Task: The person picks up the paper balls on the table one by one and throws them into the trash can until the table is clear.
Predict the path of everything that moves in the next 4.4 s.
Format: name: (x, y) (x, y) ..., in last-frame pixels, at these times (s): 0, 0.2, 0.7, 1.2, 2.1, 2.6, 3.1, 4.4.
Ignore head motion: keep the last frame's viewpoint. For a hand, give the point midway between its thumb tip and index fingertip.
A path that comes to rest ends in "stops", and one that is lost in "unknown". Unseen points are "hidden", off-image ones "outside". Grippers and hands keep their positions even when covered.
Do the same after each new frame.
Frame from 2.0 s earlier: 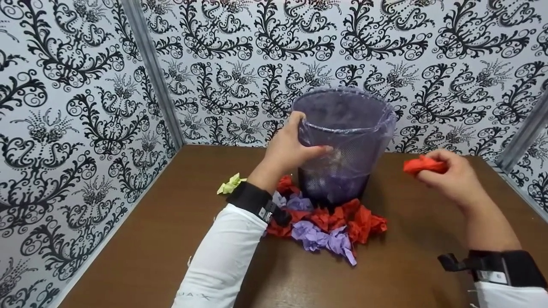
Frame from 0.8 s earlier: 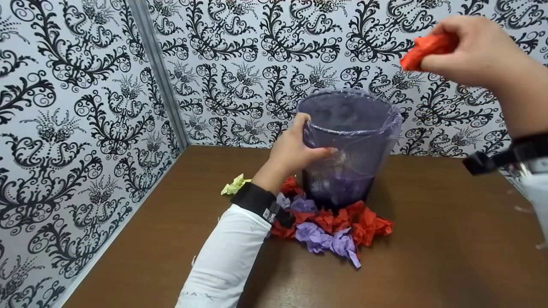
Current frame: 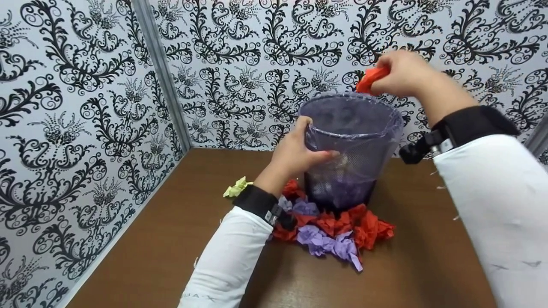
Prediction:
red crumpled paper ball: (371, 79) (369, 93) (362, 174) stops
red crumpled paper ball: (384, 229) (384, 229) (384, 229) (384, 229) (384, 229) (384, 229) (378, 227) (412, 211)
right hand: (373, 87) (373, 101) (368, 110) (365, 125) (381, 208) (373, 220) (371, 229) (409, 218)

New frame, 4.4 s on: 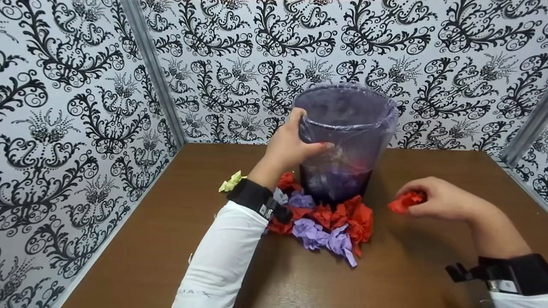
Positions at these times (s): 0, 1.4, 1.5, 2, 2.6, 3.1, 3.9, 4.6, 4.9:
red crumpled paper ball: (407, 201) (444, 160) (444, 158) (443, 107) (400, 46) (359, 61) hidden hidden hidden
right hand: (404, 208) (444, 164) (445, 162) (442, 113) (394, 58) (352, 74) (345, 93) (373, 117) (381, 150)

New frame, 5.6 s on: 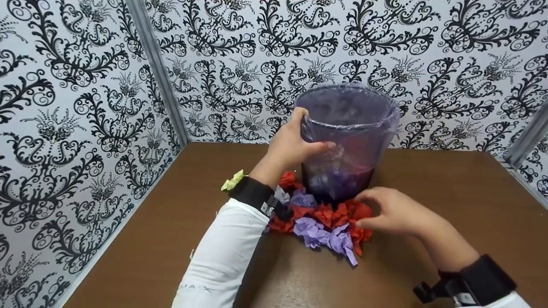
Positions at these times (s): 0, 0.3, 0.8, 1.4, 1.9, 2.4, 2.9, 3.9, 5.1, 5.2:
red crumpled paper ball: (360, 225) (360, 225) (361, 230) (364, 235) (371, 237) (376, 233) (390, 211) (397, 185) (415, 87) (411, 77)
right hand: (358, 215) (357, 228) (360, 232) (369, 235) (374, 237) (379, 233) (392, 214) (399, 189) (423, 95) (419, 83)

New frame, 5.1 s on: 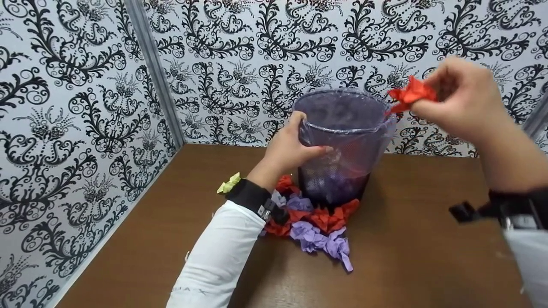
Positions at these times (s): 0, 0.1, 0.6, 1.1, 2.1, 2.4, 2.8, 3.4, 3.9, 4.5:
red crumpled paper ball: (412, 93) (408, 83) (374, 72) (348, 88) hidden hidden hidden hidden hidden hidden
right hand: (419, 102) (416, 89) (376, 72) (353, 87) (341, 102) (352, 105) (364, 148) (350, 202) (347, 212) (343, 220)

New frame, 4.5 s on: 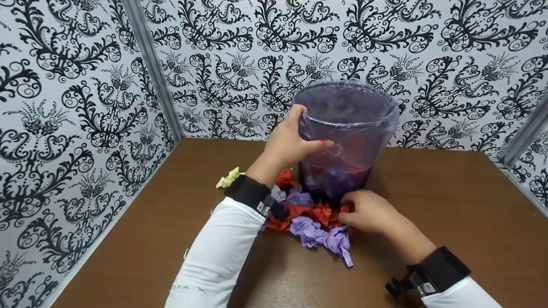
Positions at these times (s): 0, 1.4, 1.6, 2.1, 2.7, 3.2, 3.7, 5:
red crumpled paper ball: (341, 213) (353, 219) (356, 219) (369, 201) (392, 160) (419, 89) (390, 51) (348, 119)
right hand: (344, 216) (357, 219) (361, 217) (372, 200) (395, 161) (421, 90) (396, 52) (352, 96)

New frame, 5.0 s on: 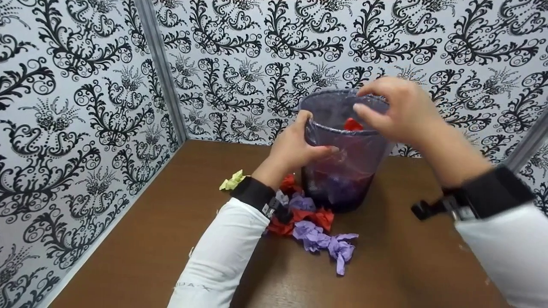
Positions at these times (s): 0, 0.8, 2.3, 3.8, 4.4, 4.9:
purple crumpled paper ball: (342, 250) (342, 250) (371, 235) (398, 87) (371, 102) hidden
right hand: (359, 104) (341, 235) (371, 239) (397, 91) (374, 104) (373, 99)

